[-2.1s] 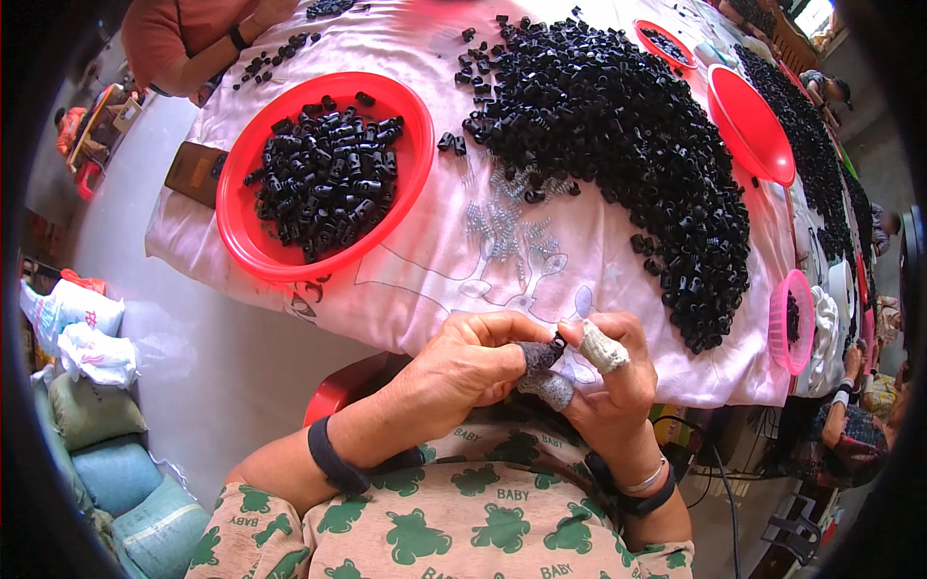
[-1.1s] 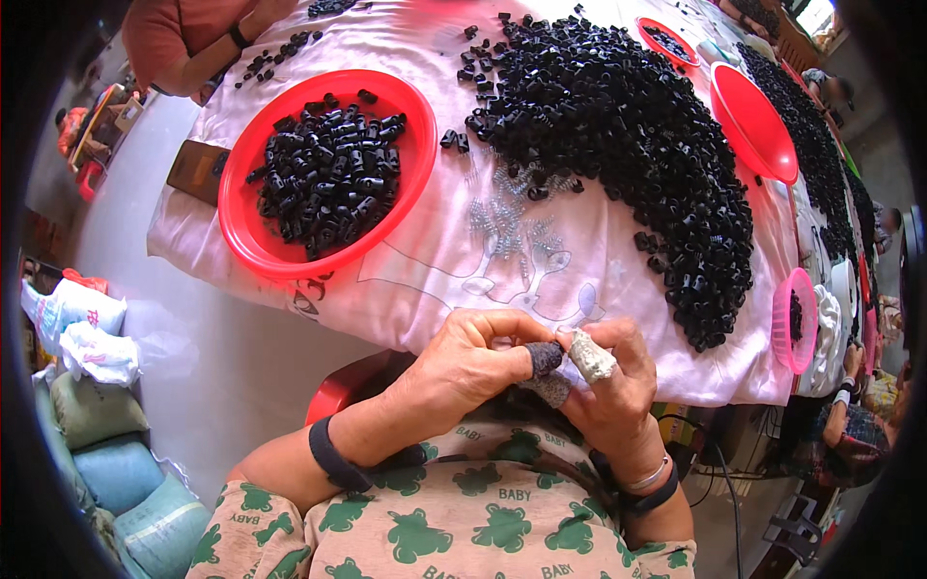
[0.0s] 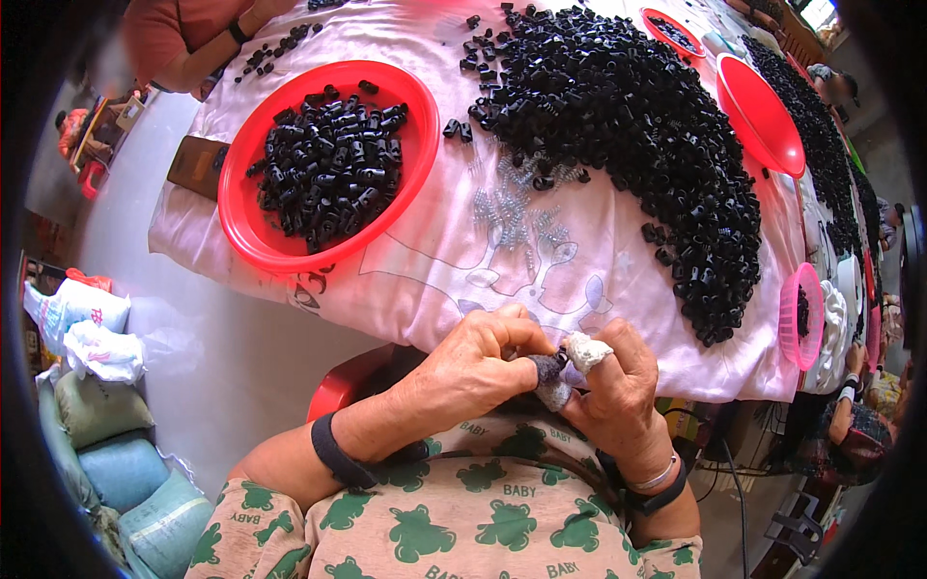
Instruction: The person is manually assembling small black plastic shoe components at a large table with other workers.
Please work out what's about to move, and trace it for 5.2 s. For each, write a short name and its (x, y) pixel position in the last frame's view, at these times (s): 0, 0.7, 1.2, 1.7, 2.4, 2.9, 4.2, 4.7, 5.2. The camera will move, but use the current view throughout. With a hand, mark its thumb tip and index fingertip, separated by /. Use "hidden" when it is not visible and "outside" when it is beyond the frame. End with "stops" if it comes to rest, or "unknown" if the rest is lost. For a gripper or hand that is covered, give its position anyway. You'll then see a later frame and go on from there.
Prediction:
small black plastic cord lock: (561, 358) (566, 360) (566, 356) (562, 360) (577, 369) (576, 375) (571, 363) stops
left hand: (545, 372)/(558, 365) (550, 372)/(564, 370) (541, 371)/(560, 370) (542, 371)/(556, 371) (555, 362)/(579, 372) (549, 372)/(575, 367) (546, 375)/(567, 372) stops
right hand: (564, 371)/(580, 365) (568, 375)/(585, 371) (552, 372)/(584, 369) (553, 375)/(582, 372) (534, 390)/(574, 351) (541, 390)/(568, 357) (555, 378)/(582, 365) stops

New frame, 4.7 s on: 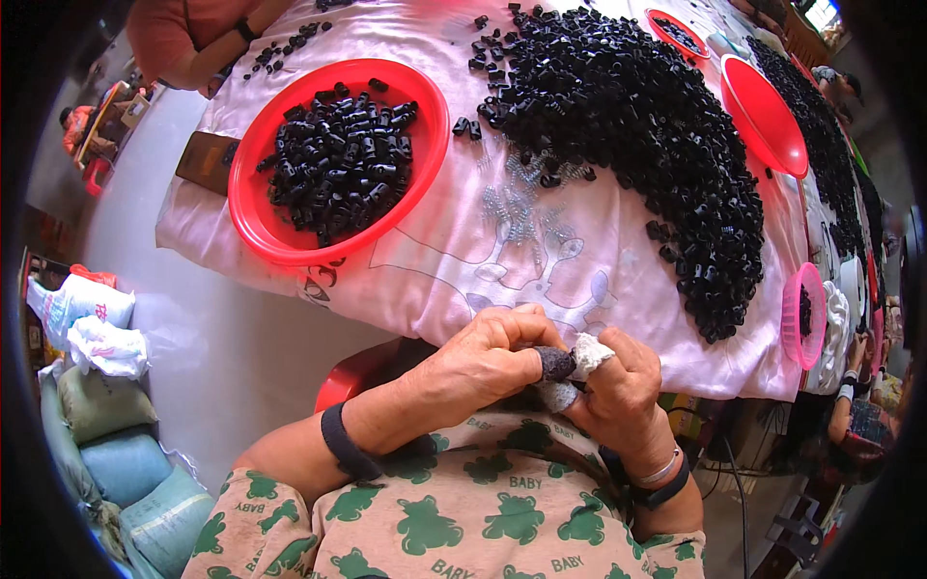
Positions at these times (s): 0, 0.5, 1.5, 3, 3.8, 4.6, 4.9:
small black plastic cord lock: (571, 360) (572, 360) (580, 360) (579, 353) (472, 247) hidden hidden
left hand: (560, 366)/(566, 367) (551, 370)/(567, 367) (560, 368)/(573, 365) (563, 348)/(577, 355) (469, 258)/(489, 246) (536, 332)/(542, 330) (539, 329)/(542, 327)
right hand: (554, 375)/(580, 368) (559, 370)/(586, 366) (557, 372)/(591, 358) (555, 366)/(593, 357) (578, 346)/(590, 343) (671, 277)/(659, 239) (628, 296)/(629, 262)

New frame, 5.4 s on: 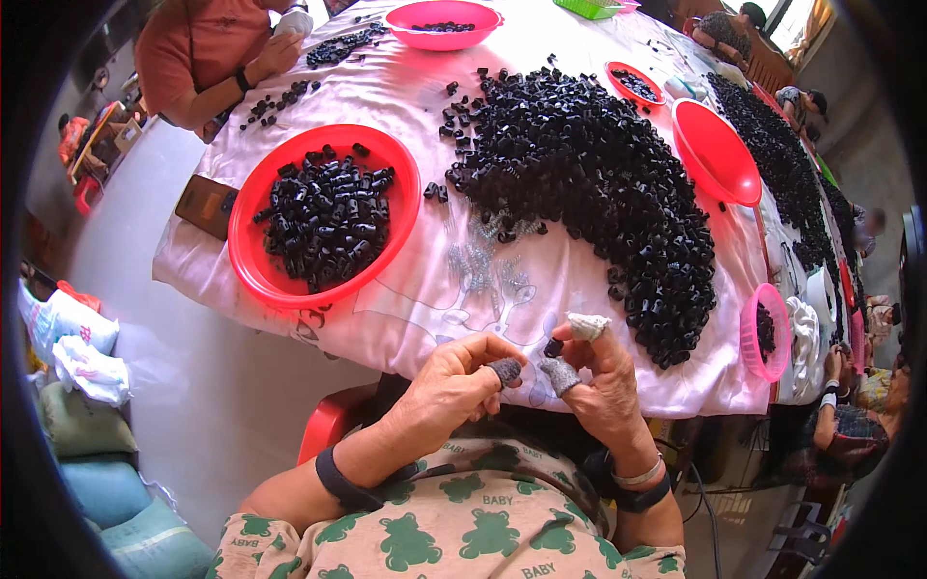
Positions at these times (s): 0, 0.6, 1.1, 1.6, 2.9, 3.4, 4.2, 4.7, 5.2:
small black plastic housing: (553, 347) (523, 372) (525, 371) (524, 364) (523, 382) (520, 357) (525, 369) (527, 365) (517, 350)
left hand: (513, 368)/(520, 365) (512, 366)/(516, 355) (510, 369)/(523, 352) (507, 369)/(518, 351) (499, 391)/(521, 373) (502, 367)/(519, 357) (500, 380)/(522, 366) (513, 370)/(526, 363) (510, 352)/(518, 347)
right hand: (547, 368)/(559, 338) (532, 385)/(537, 355) (540, 379)/(548, 348) (533, 388)/(534, 363) (588, 334)/(576, 304) (560, 335)/(557, 313) (534, 374)/(543, 329) (536, 363)/(540, 346) (546, 366)/(546, 340)

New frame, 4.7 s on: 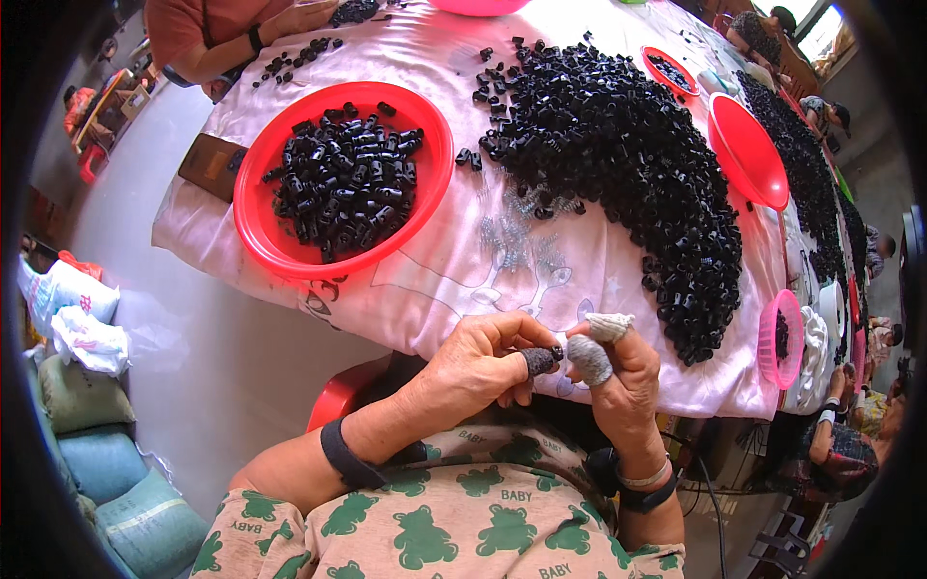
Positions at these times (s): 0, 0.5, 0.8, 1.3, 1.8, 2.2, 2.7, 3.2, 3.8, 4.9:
small black plastic housing: (556, 353) (548, 336) (525, 307) (546, 340) (550, 348) (550, 346) (544, 346) (519, 320) (527, 325) (535, 331)
left hand: (542, 358)/(555, 350) (541, 338)/(547, 333) (514, 311)/(519, 302) (535, 344)/(545, 336) (517, 361)/(545, 344) (516, 362)/(544, 343) (543, 350)/(550, 339) (515, 326)/(522, 314) (524, 330)/(528, 325) (533, 338)/(537, 335)
right hand: (566, 352)/(570, 333) (574, 354)/(577, 327) (576, 354)/(567, 317) (566, 353)/(579, 329) (565, 359)/(570, 336) (567, 361)/(568, 341) (571, 371)/(554, 327) (569, 368)/(564, 329) (665, 296)/(667, 261) (661, 313)/(651, 277)

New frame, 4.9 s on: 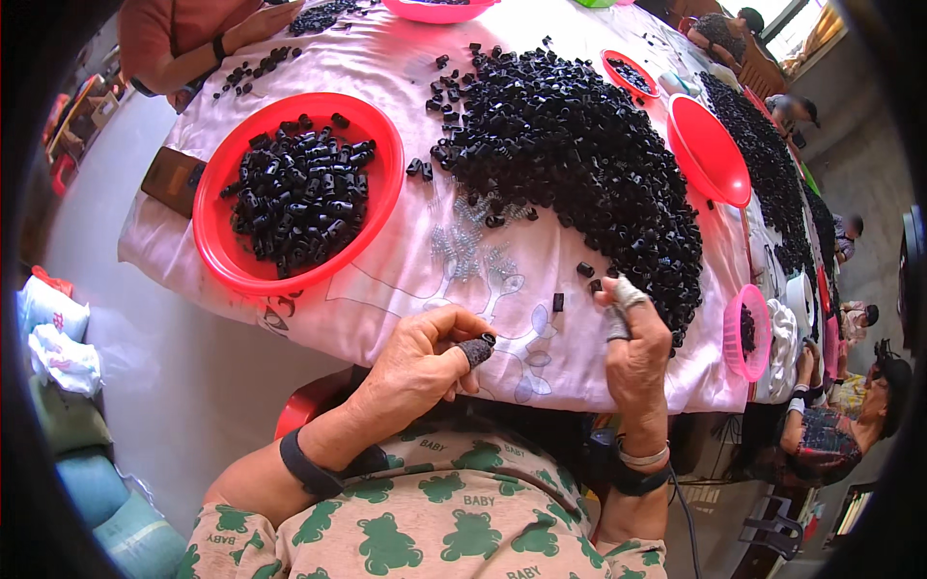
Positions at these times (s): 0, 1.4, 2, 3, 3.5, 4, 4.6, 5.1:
small black plastic housing: (488, 340) (483, 341) (483, 340) (484, 341) (484, 342) (486, 343) (488, 343) (504, 359)
small black plastic insert: hidden hidden hidden hidden hidden hidden (605, 281) (526, 346)
right hand: (617, 316)/(606, 281) (651, 317)/(644, 281) (671, 305)/(666, 278) (651, 296)/(633, 260) (632, 293)/(616, 261) (613, 298)/(609, 277) (605, 297)/(607, 278) (533, 366)/(536, 333)

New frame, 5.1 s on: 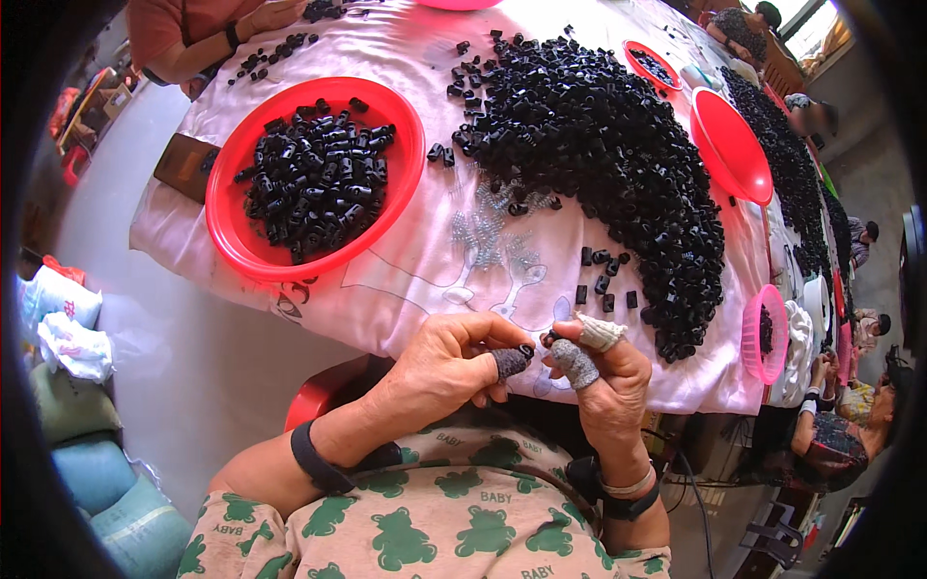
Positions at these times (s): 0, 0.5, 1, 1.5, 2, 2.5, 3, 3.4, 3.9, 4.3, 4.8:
small black plastic housing: (526, 352) (526, 356) (525, 353) (524, 352) (527, 353) (533, 360) (529, 364) (531, 363) (531, 366) (526, 374) (527, 374)
small black plastic insert: (549, 339) (535, 343) (532, 346) (529, 343) (531, 345) (537, 356) (536, 358) (536, 360) (535, 362) (529, 370) (530, 371)
left hand: (520, 356)/(529, 349) (517, 360)/(528, 349) (520, 359)/(526, 352) (523, 354)/(530, 351) (522, 360)/(529, 355) (520, 367)/(531, 361) (505, 378)/(532, 363) (514, 372)/(529, 361) (506, 379)/(524, 367) (505, 383)/(513, 384) (508, 388)/(510, 387)
right hand: (555, 360)/(560, 327) (539, 363)/(542, 337) (536, 368)/(541, 335) (520, 376)/(536, 333) (520, 375)/(540, 336) (518, 379)/(542, 342) (520, 385)/(536, 346) (523, 384)/(536, 348) (532, 384)/(547, 366) (524, 387)/(544, 383) (527, 391)/(545, 383)

